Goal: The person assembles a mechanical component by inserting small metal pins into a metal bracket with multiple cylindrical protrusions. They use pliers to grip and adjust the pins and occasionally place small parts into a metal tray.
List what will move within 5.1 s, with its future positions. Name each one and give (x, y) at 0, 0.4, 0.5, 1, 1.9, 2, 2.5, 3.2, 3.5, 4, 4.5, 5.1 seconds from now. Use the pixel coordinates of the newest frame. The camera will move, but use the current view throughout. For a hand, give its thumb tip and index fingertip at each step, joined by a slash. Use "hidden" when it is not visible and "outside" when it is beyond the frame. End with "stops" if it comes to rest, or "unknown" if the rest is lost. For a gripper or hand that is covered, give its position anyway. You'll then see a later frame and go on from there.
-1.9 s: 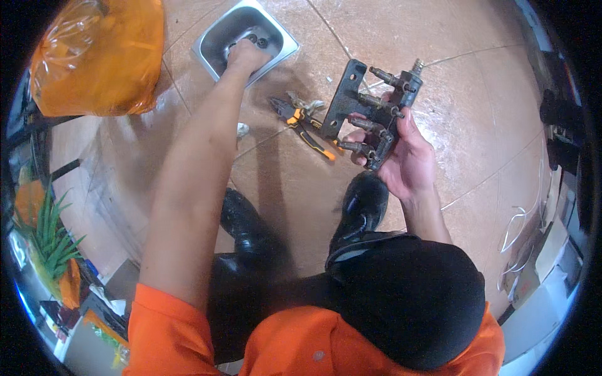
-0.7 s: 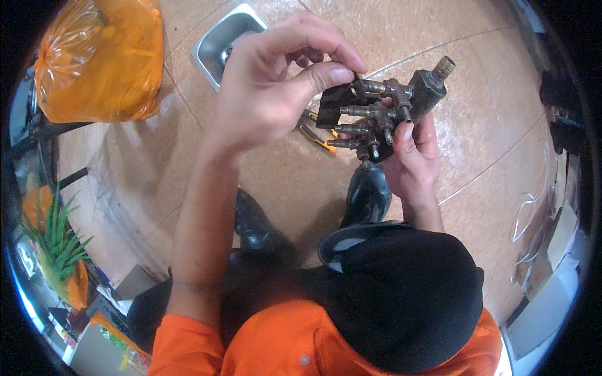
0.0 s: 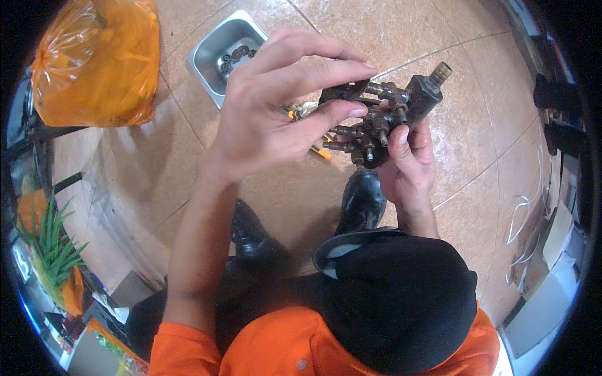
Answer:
dark metal valve manifold with bracket: (388, 118) (385, 116) (387, 113) (395, 109) (390, 113) (389, 114) (386, 113) (341, 108) (326, 102) (276, 94) (284, 61) (320, 76)
round rusty metal disc washer: (359, 88) (361, 91) (366, 86) (375, 83) (376, 88) (375, 88) hidden hidden hidden (315, 139) (350, 117) (369, 111)
left hand: (342, 109)/(362, 68) (345, 110)/(354, 66) (350, 109)/(359, 64) (359, 108)/(370, 60) (347, 99)/(375, 65) (346, 99)/(375, 65) (336, 95)/(360, 55) (277, 47)/(324, 78) (254, 63)/(305, 78) (246, 78)/(276, 76) (244, 41)/(281, 37) (273, 17)/(319, 20)
right hand: (397, 126)/(392, 87) (395, 127)/(385, 88) (399, 127)/(387, 87) (403, 125)/(390, 87) (407, 121)/(390, 85) (405, 123)/(389, 84) (402, 123)/(387, 85) (356, 87)/(337, 82) (315, 93)/(304, 84) (337, 102)/(329, 100) (354, 124)/(357, 121) (359, 128)/(381, 111)

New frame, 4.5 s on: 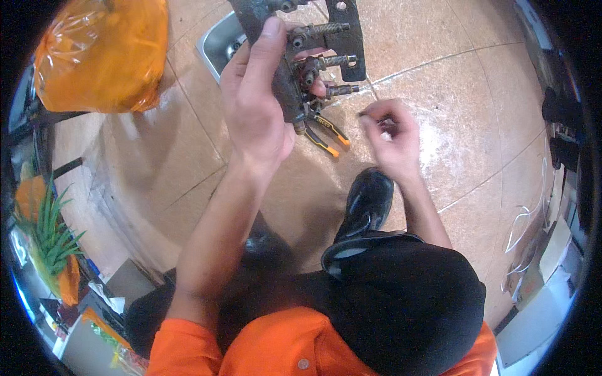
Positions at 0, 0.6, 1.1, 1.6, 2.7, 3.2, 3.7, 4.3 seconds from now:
dark metal valve manifold with bracket: (303, 52) (344, 71) (364, 77) (366, 77) (354, 68) (350, 61) stops
round rusty metal disc washer: (362, 115) (393, 113) (401, 117) (393, 121) (401, 116) (405, 118) (401, 114) (400, 113)
left hand: (261, 27)/(300, 26) (300, 2)/(346, 12) (289, 29)/(347, 30) (297, 37)/(347, 35) (288, 30)/(339, 22) (297, 27)/(352, 30) (292, 24)/(350, 33) (290, 29)/(340, 26)
right hand: (366, 122)/(369, 119) (378, 128)/(402, 113) (393, 135)/(407, 88) (389, 135)/(399, 99) (372, 143)/(405, 99) (383, 151)/(406, 95) (390, 143)/(404, 95) (406, 125)/(397, 87)

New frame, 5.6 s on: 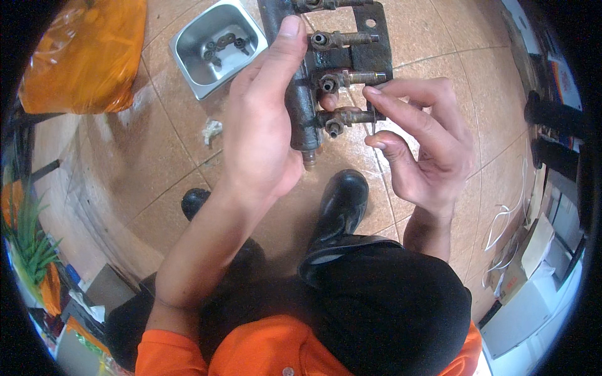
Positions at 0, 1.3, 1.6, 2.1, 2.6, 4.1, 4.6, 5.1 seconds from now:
dark metal valve manifold with bracket: (325, 62) (340, 70) (339, 74) (348, 77) (353, 78) (355, 83) (346, 69) (292, 57)
round rusty metal disc washer: (373, 117) (390, 128) (388, 123) (400, 123) (403, 124) (408, 125) (395, 126) (369, 85)
left hand: (283, 23)/(330, 26) (291, 26)/(338, 29) (293, 34)/(339, 33) (305, 45)/(351, 48) (312, 52)/(355, 56) (313, 54)/(355, 68) (281, 27)/(325, 34) (216, 55)/(287, 36)
right hand: (364, 138)/(373, 95) (384, 153)/(390, 111) (384, 144)/(392, 105) (386, 145)/(405, 97) (388, 146)/(408, 98) (402, 157)/(412, 98) (494, 191)/(466, 107) (403, 135)/(385, 86)

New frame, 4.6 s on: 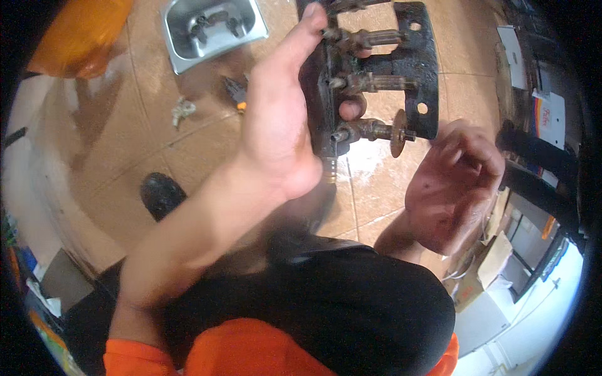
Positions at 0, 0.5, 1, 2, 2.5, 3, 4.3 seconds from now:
dark metal valve manifold with bracket: (362, 68) (306, 42) (307, 41) (310, 48) (298, 39) (294, 38) (291, 33)
round rusty metal disc washer: (399, 133) (375, 89) (376, 89) (386, 98) (377, 84) (372, 81) (367, 78)
left hand: (309, 8)/(350, 28) (224, 21)/(306, 20) (222, 22)/(309, 19) (205, 43)/(296, 15) (197, 38)/(291, 10) (190, 35)/(287, 6) (186, 30)/(280, 1)
right hand: (483, 207)/(468, 128) (402, 143)/(390, 92) (393, 147)/(396, 93) (361, 128)/(404, 107) (396, 155)/(398, 100) (420, 145)/(399, 98) (413, 143)/(379, 80)

